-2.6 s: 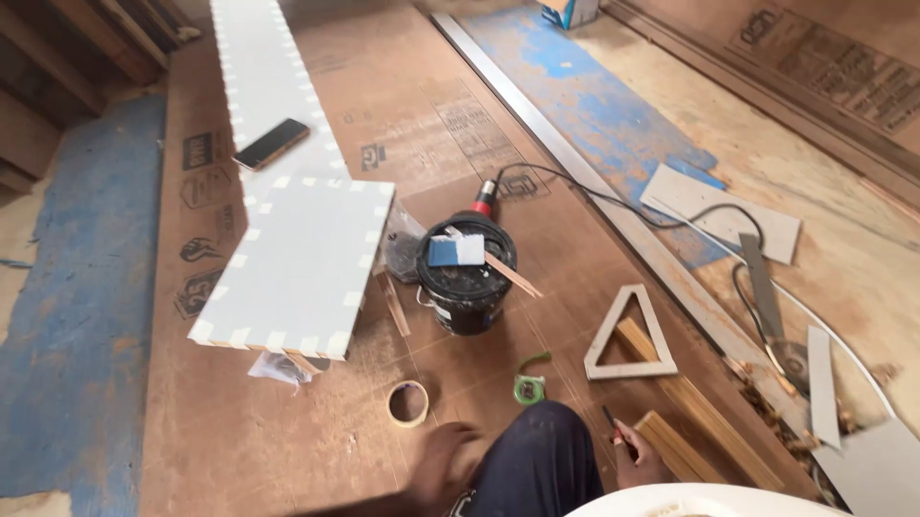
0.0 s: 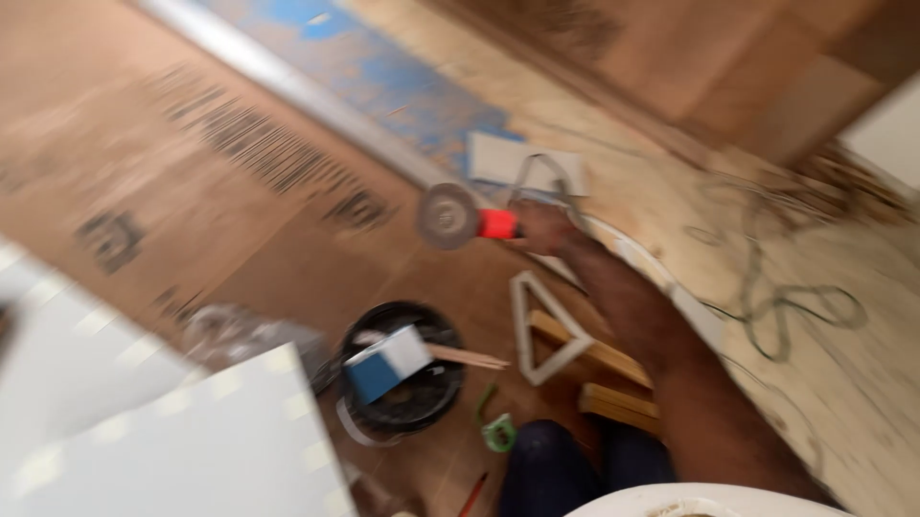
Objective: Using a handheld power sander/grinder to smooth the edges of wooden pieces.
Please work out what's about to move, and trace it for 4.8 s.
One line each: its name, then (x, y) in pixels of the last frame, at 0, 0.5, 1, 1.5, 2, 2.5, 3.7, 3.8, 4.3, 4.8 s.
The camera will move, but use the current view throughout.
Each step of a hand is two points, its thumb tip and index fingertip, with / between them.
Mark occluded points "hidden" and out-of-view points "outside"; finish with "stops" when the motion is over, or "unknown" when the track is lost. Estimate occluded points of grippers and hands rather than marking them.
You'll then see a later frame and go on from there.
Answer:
red and black angle grinder: (486, 223) (642, 304) (809, 392) outside outside outside outside outside outside outside
right hand: (508, 245)/(511, 212) outside outside (856, 472)/(868, 458) outside/(857, 506) outside outside outside outside outside

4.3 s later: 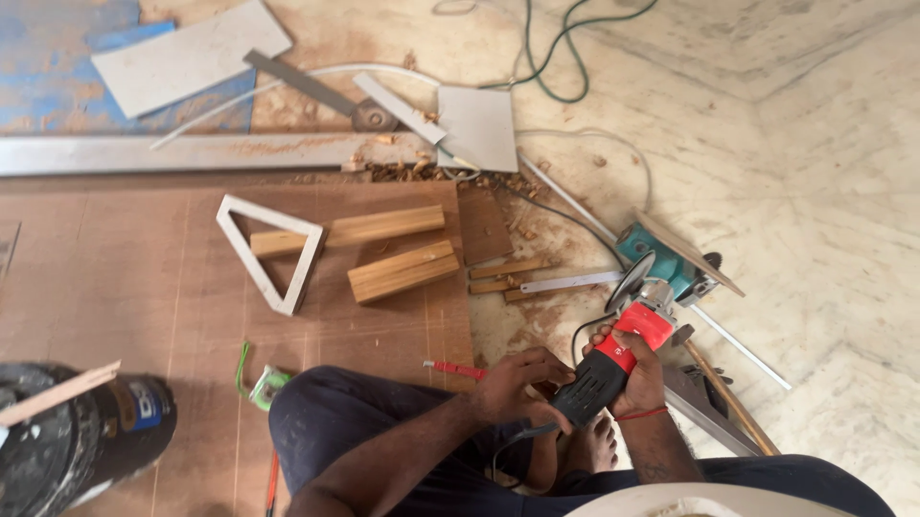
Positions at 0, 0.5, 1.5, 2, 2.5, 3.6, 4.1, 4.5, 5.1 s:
red and black angle grinder: (618, 352) (610, 340) (587, 354) (577, 353) (591, 355) (589, 356) (598, 359) stops
short wooden block: (405, 279) (390, 278) (493, 340) (493, 350) (490, 342) (487, 343) (479, 339) (487, 341) (494, 342)
left hand: (558, 418)/(566, 378) (408, 284)/(412, 260) (509, 343)/(487, 322) (516, 350)/(495, 329) (511, 341)/(491, 320) (513, 345)/(491, 320) (506, 337)/(488, 313) (513, 343)/(493, 316) (516, 344)/(496, 317)
right hand: (619, 334)/(614, 325) (608, 324)/(606, 316) (566, 380)/(572, 361) (555, 379)/(568, 351) (572, 378)/(573, 356) (570, 382)/(579, 365) (579, 386)/(583, 362) (575, 384)/(585, 360) (578, 377)/(589, 353)

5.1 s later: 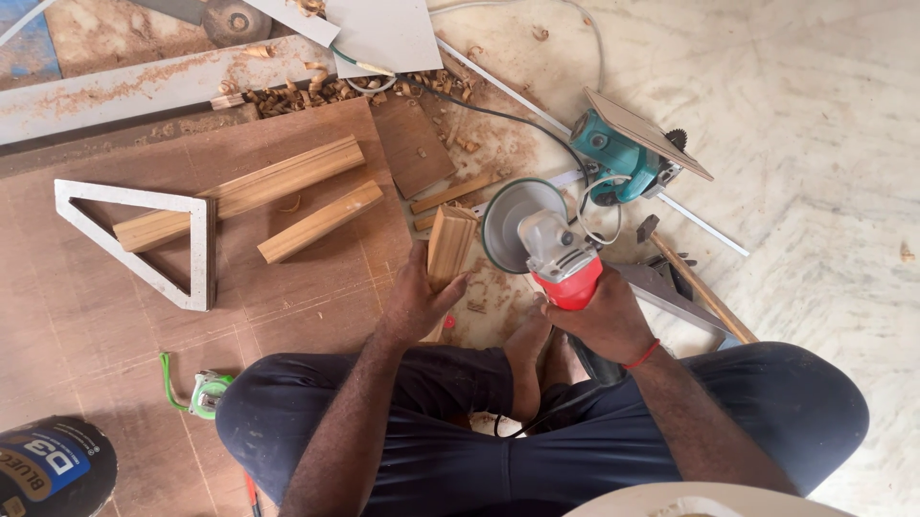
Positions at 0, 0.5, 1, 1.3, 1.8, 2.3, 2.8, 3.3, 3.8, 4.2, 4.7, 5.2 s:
red and black angle grinder: (563, 279) (552, 279) (556, 292) (544, 296) (545, 297) (536, 293) (546, 299) (546, 297) (540, 292) (546, 302) stops
short wooden block: (448, 247) (449, 254) (420, 252) (405, 257) (411, 253) (410, 261) (412, 258) (413, 260) (417, 267) (418, 256) (415, 245) (414, 240)
left hand: (468, 277)/(441, 246) (474, 285)/(449, 256) (426, 267)/(414, 236) (425, 273)/(422, 219) (426, 270)/(412, 215) (432, 277)/(429, 223) (426, 277)/(418, 219) (429, 274)/(416, 223) (437, 282)/(435, 227) (437, 277)/(428, 220) (424, 265)/(411, 213) (431, 265)/(396, 226)
right hand: (543, 308)/(552, 276) (535, 315)/(541, 286) (540, 333)/(540, 302) (527, 336)/(529, 306) (530, 337)/(531, 305) (522, 331)/(524, 303) (533, 333)/(536, 297) (529, 327)/(534, 291) (526, 329)/(527, 298) (532, 344)/(534, 308) (537, 343)/(538, 304) (533, 336)/(534, 299)

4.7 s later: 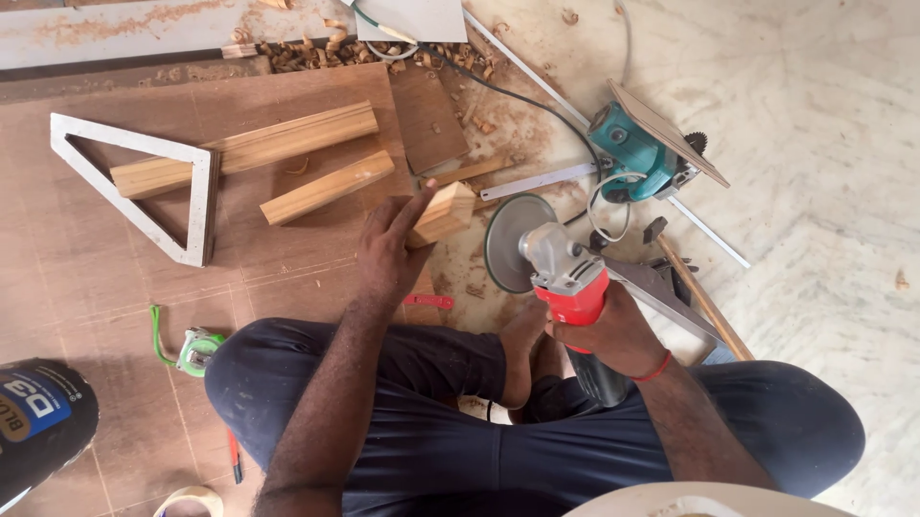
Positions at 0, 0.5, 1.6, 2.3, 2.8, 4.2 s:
left hand: (439, 241)/(432, 185) (446, 242)/(414, 198) (433, 248)/(431, 191) (432, 237)/(430, 186) (439, 239)/(453, 197) (444, 258)/(436, 195)

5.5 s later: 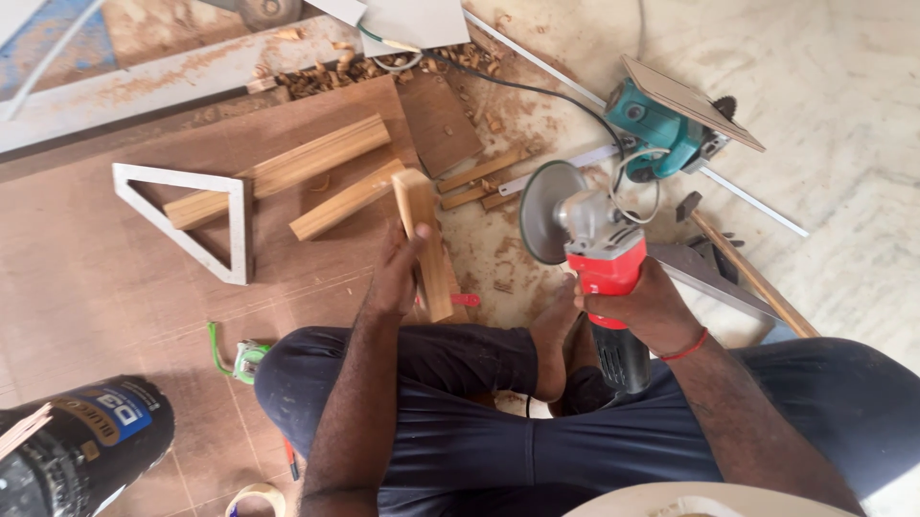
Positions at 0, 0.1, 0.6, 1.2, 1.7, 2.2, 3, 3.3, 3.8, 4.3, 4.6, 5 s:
red and black angle grinder: (602, 264) (604, 260) (564, 280) (520, 314) (537, 308) (526, 317) (536, 308) (528, 314) (535, 311) (538, 307) (542, 302) (527, 316)
short wooden block: (424, 244) (412, 239) (346, 230) (387, 245) (385, 248) (382, 244) (386, 244) (385, 243) (386, 247) (391, 250) (386, 253) (385, 256)
left hand: (426, 224)/(432, 202) (389, 212)/(414, 197) (291, 215)/(339, 206) (351, 212)/(367, 224) (352, 212)/(381, 226) (354, 208)/(377, 216) (358, 209)/(381, 216) (361, 208)/(384, 216) (357, 211)/(385, 223) (360, 213)/(390, 226) (338, 221)/(376, 221) (335, 228)/(386, 230)
right hand: (580, 303)/(579, 270) (580, 299)/(580, 270) (548, 326)/(548, 289) (517, 353)/(516, 308) (533, 351)/(532, 304) (526, 356)/(522, 302) (534, 351)/(533, 301) (525, 356)/(520, 304) (533, 355)/(530, 304) (534, 352)/(530, 304) (534, 349)/(534, 320) (525, 356)/(527, 311)

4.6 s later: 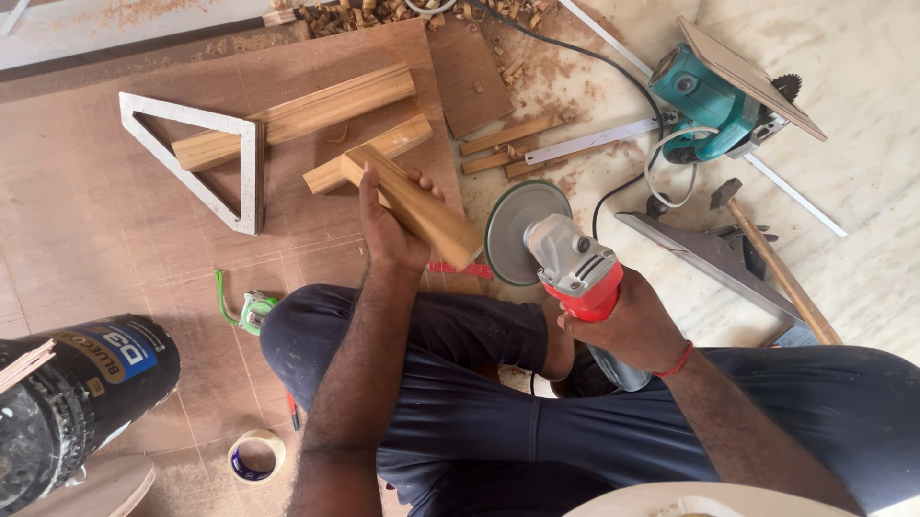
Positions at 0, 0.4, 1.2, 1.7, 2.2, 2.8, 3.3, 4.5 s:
red and black angle grinder: (578, 277) (559, 289) (554, 293) (561, 294) (560, 290) (568, 290) (546, 298) (578, 277)
short wooden block: (413, 207) (410, 210) (402, 206) (400, 206) (407, 208) (391, 199) (383, 196) (416, 217)
left hand: (364, 167)/(403, 170) (359, 174)/(414, 181) (353, 173)/(395, 170) (352, 172)/(395, 170) (363, 169)/(406, 170) (339, 171)/(388, 156) (338, 173)/(383, 154) (364, 181)/(411, 180)
right hand: (564, 325)/(566, 295) (553, 331)/(559, 284) (554, 337)/(562, 287) (557, 335)/(562, 300) (555, 333)/(556, 287) (559, 333)/(563, 284) (546, 333)/(550, 286) (565, 325)/(567, 282)

